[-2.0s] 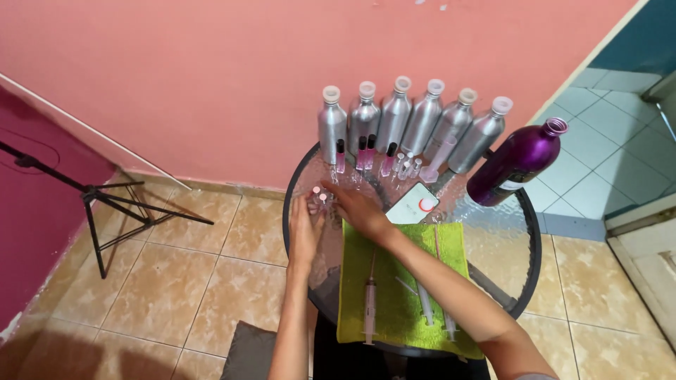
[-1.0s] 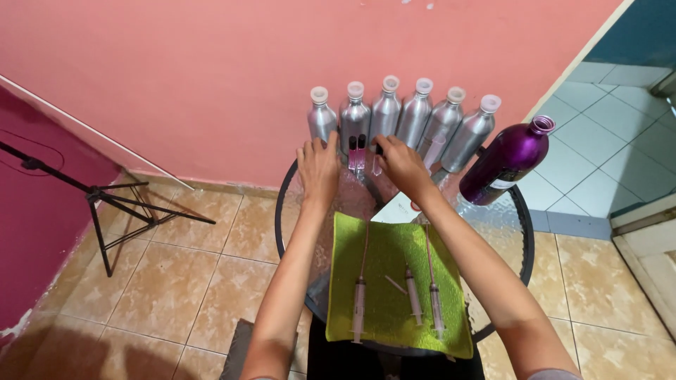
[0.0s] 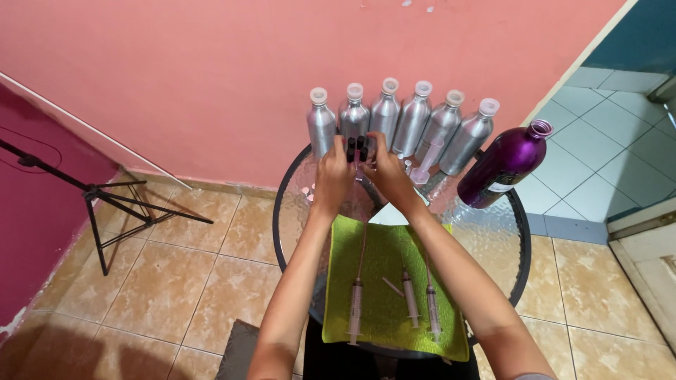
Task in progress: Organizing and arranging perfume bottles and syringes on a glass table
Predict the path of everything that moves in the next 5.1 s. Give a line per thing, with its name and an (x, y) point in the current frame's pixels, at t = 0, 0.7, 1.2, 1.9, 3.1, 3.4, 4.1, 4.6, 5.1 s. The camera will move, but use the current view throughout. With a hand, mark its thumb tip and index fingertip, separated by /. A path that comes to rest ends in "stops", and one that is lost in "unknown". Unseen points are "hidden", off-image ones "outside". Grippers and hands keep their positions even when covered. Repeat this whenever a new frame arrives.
short-needle syringe: (410, 299) (410, 299) (410, 299) (410, 299) (421, 321) (414, 323) (404, 357) (411, 347) (375, 309)
clear needle cap: (392, 287) (392, 287) (392, 287) (392, 287) (358, 289) (372, 299) (393, 315) (399, 302) (378, 270)
left hand: (354, 165)/(344, 138) (355, 166)/(339, 133) (364, 274)/(353, 256) (382, 285)/(389, 282) (350, 281)/(351, 287) (364, 291)/(361, 303) (391, 294)/(386, 308) (403, 291)/(398, 303) (356, 286)/(354, 280)
right hand: (362, 171)/(366, 139) (365, 173)/(371, 137) (447, 265)/(451, 244) (417, 326)/(420, 303) (426, 328)/(417, 316) (417, 331)/(410, 317) (403, 348)/(395, 328) (409, 335)/(401, 319) (396, 309)/(410, 286)

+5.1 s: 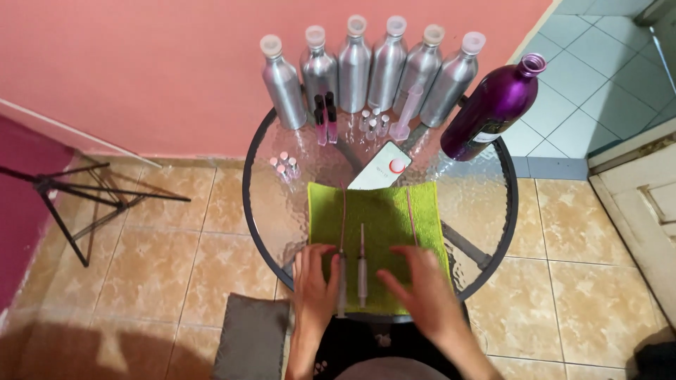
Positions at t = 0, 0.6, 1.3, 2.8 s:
white and red bottle stopper: (397, 166) (414, 163) (558, 33) (537, 60)
left hand: (335, 258)/(333, 251) (327, 259)/(326, 252) (324, 256)/(327, 251) (320, 256)/(323, 253)
right hand: (379, 276)/(392, 250) (406, 170)/(409, 158) (556, 40)/(577, 31) (468, 269)/(466, 284)

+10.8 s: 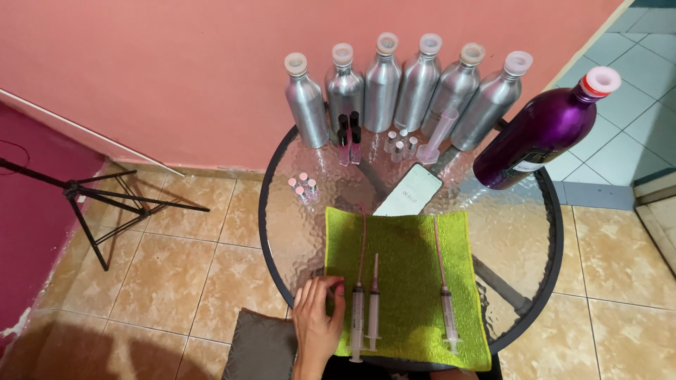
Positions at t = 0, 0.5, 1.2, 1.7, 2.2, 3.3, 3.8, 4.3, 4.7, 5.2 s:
short-needle syringe: (373, 317) (373, 317) (373, 317) (373, 317) (373, 317) (384, 302) (393, 314) (406, 308) stops
clear needle cap: (376, 267) (376, 267) (376, 267) (376, 267) (376, 267) (380, 262) (388, 265) (405, 260) stops
left hand: (337, 287)/(343, 284) (338, 287)/(342, 283) (347, 295)/(348, 291) (337, 271)/(345, 252) (343, 271)/(351, 248) (395, 349)/(392, 330) (371, 317)/(365, 296) (365, 315)/(358, 297) (342, 269)/(356, 239) (346, 262)/(357, 235)

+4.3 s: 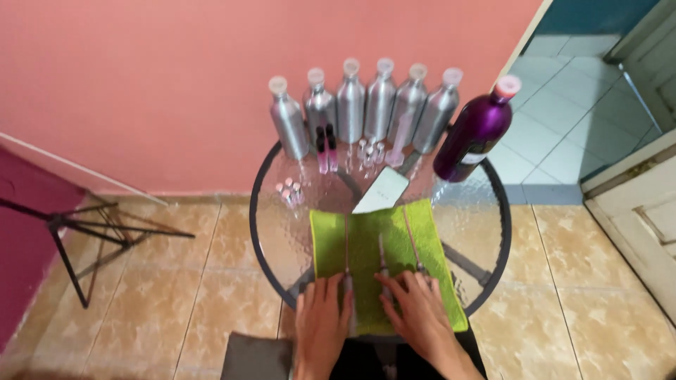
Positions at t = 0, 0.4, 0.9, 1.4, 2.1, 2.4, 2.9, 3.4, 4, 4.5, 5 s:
large purple bottle: (473, 135) (473, 135) (473, 135) (473, 135) (473, 135) (473, 135) (478, 137) (490, 177) (493, 200) stops
white and red bottle stopper: (508, 85) (508, 85) (508, 85) (508, 85) (508, 85) (508, 85) (510, 87) (525, 134) (539, 163) stops
left hand: (350, 292)/(343, 278) (328, 259)/(337, 230) (330, 251)/(338, 227) (330, 252)/(335, 229) (321, 259)/(332, 233) (326, 252)/(334, 236) (333, 253)/(336, 237) (333, 251)/(337, 234) (333, 247)/(336, 229) (362, 211)/(380, 206) (368, 211)/(382, 201)
right hand: (383, 296)/(377, 275) (436, 257)/(427, 232) (438, 253)/(428, 229) (438, 248)/(432, 228) (345, 323)/(341, 297) (444, 210)/(447, 194) (465, 147)/(519, 99) (477, 193)/(530, 144) (522, 198)/(580, 142) (517, 173)/(523, 149) (516, 169)/(536, 160)

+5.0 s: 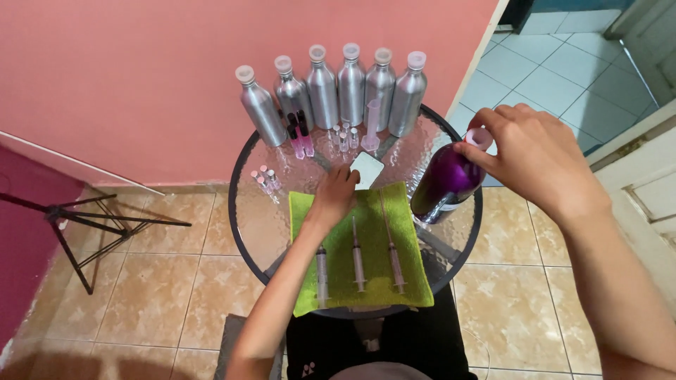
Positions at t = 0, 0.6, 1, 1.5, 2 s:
white and red bottle stopper: (478, 138) (451, 152) (437, 159) (423, 166) (423, 166)
left hand: (340, 194)/(354, 183) (301, 230)/(305, 217) (295, 233)/(293, 220) (292, 238)/(292, 226) (286, 243)/(288, 227)
right hand: (458, 147)/(480, 138) (469, 176)/(471, 153) (446, 165)/(451, 136) (485, 221)/(519, 220) outside

